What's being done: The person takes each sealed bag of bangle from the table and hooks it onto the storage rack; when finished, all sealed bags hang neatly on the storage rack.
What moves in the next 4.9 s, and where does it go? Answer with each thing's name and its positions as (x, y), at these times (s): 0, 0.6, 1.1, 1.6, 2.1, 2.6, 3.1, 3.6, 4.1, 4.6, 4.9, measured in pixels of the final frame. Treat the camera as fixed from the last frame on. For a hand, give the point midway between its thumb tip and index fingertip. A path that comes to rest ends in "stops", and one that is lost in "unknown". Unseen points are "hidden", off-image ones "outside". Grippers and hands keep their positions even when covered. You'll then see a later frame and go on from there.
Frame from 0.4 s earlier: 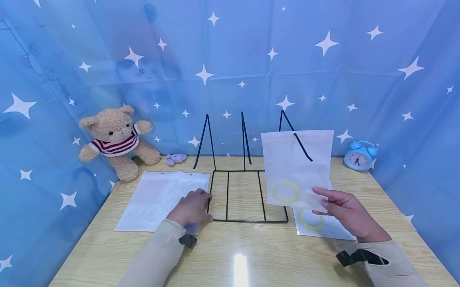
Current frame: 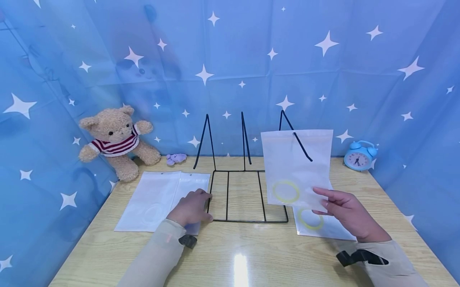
white sealed bag with yellow bangle: (297, 169) (297, 167) (297, 166) (296, 164) (295, 162) (293, 161) (293, 161) (292, 159) (291, 159) (291, 157) (291, 155)

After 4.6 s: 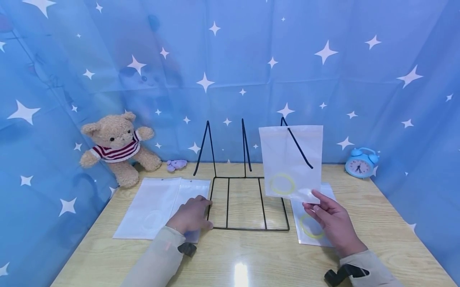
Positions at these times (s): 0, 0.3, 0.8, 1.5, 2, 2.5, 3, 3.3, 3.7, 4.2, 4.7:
white sealed bag with yellow bangle: (292, 163) (291, 161) (292, 160) (292, 157) (289, 154) (285, 149) stops
right hand: (318, 198) (319, 197) (319, 197) (318, 197) (318, 198) (324, 200) (325, 201) (328, 200) (335, 199) (342, 197) (352, 197)

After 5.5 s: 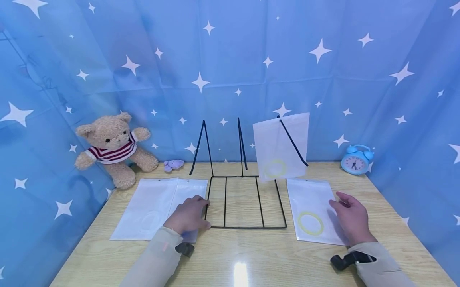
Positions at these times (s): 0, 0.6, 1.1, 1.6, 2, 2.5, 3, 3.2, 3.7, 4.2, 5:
right hand: (342, 196) (341, 197) (340, 197) (340, 198) (340, 198) (339, 199) (340, 203) (340, 206) (341, 208) (341, 207) (338, 203)

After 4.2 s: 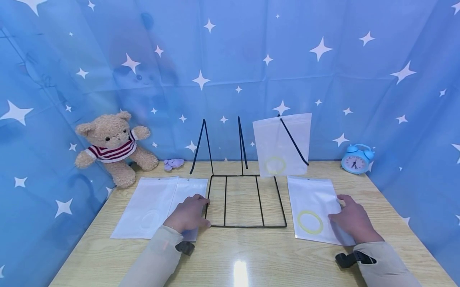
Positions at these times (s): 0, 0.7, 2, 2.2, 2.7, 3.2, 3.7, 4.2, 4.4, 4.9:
white sealed bag with yellow bangle: (316, 209) (312, 206) (318, 199) (318, 200) (320, 197) (325, 191) (328, 187) (333, 185) (334, 186) (327, 191)
right hand: (342, 206) (338, 202) (340, 197) (339, 198) (342, 196) (346, 193) (347, 191) (347, 192) (348, 193) (343, 199)

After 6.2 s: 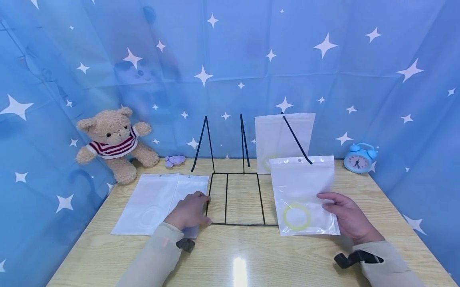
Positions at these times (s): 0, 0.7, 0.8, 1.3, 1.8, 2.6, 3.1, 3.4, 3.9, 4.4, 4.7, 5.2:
white sealed bag with yellow bangle: (304, 196) (282, 200) (279, 200) (267, 205) (262, 207) (262, 206) (260, 206) (258, 203) (254, 197) (252, 193) stops
right hand: (325, 200) (305, 206) (304, 208) (297, 215) (295, 218) (296, 216) (295, 217) (292, 218) (284, 221) (280, 225) stops

